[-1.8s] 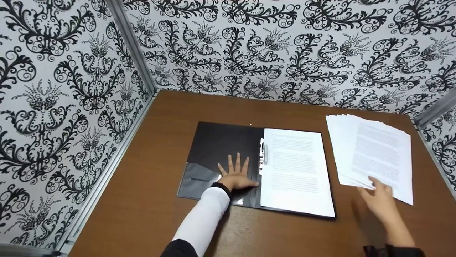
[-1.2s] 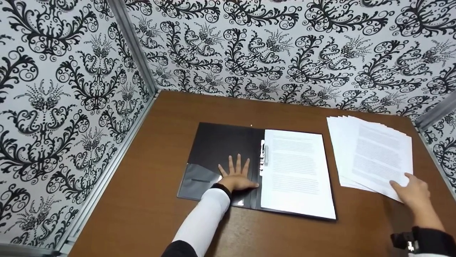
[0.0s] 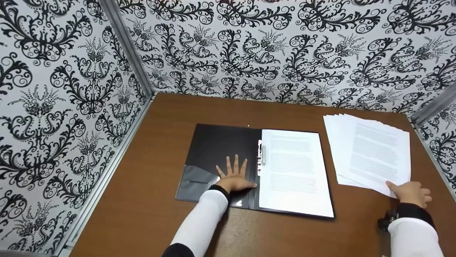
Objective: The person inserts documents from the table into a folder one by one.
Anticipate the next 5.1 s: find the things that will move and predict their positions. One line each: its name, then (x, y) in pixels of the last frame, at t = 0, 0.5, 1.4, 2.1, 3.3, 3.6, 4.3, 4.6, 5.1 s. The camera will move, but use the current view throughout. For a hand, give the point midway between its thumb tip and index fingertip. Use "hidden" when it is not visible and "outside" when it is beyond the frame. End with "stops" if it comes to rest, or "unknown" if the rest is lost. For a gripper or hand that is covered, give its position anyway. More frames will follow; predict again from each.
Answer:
white printed sheet: (378, 156) (377, 156) (377, 155) (376, 154) (376, 154) (377, 153) (380, 149) (379, 148) (389, 143)

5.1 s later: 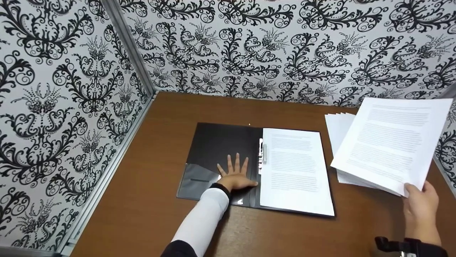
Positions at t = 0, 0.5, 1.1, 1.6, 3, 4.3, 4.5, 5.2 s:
white printed sheet: (390, 142) (376, 139) (326, 152) (303, 167) (295, 169) stops
right hand: (410, 182) (396, 179) (356, 187) (338, 197) (329, 193) stops

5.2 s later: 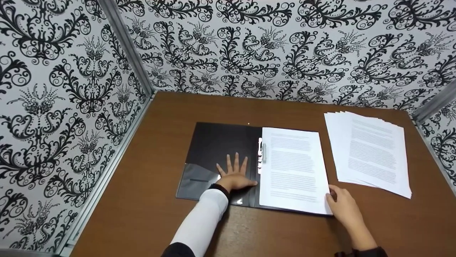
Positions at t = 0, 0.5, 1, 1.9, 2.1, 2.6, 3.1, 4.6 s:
right hand: (330, 193) (328, 194) (331, 192) (383, 169) (389, 170) unknown

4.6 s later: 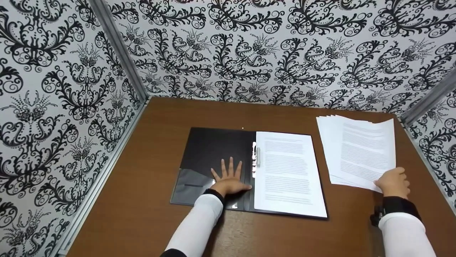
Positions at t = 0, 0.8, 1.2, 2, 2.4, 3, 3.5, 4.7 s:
white printed sheet: (366, 153) (365, 153) (365, 150) (368, 149) (375, 147) (366, 146) (357, 145) (295, 170)
right hand: (389, 180) (388, 181) (389, 182) (401, 183) (409, 184) unknown

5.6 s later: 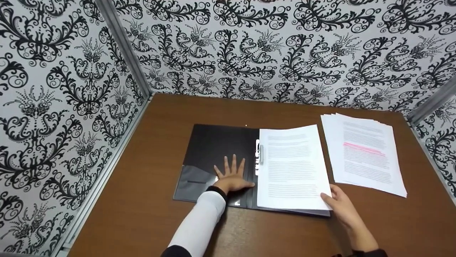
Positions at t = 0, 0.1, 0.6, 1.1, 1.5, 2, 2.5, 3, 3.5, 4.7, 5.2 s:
right hand: (325, 191) (324, 192) (322, 192) (323, 192) (326, 191) (328, 192) (327, 194) (326, 195) (326, 197) (328, 193) (349, 178)

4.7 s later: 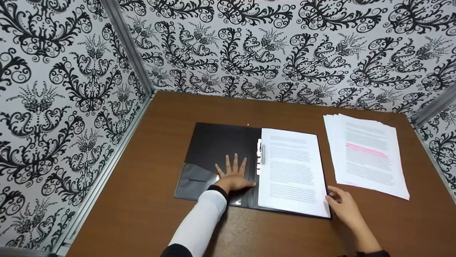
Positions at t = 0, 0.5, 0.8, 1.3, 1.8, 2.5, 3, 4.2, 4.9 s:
right hand: (329, 194) (351, 179) (372, 173) (386, 178) (386, 183) (391, 184) stops

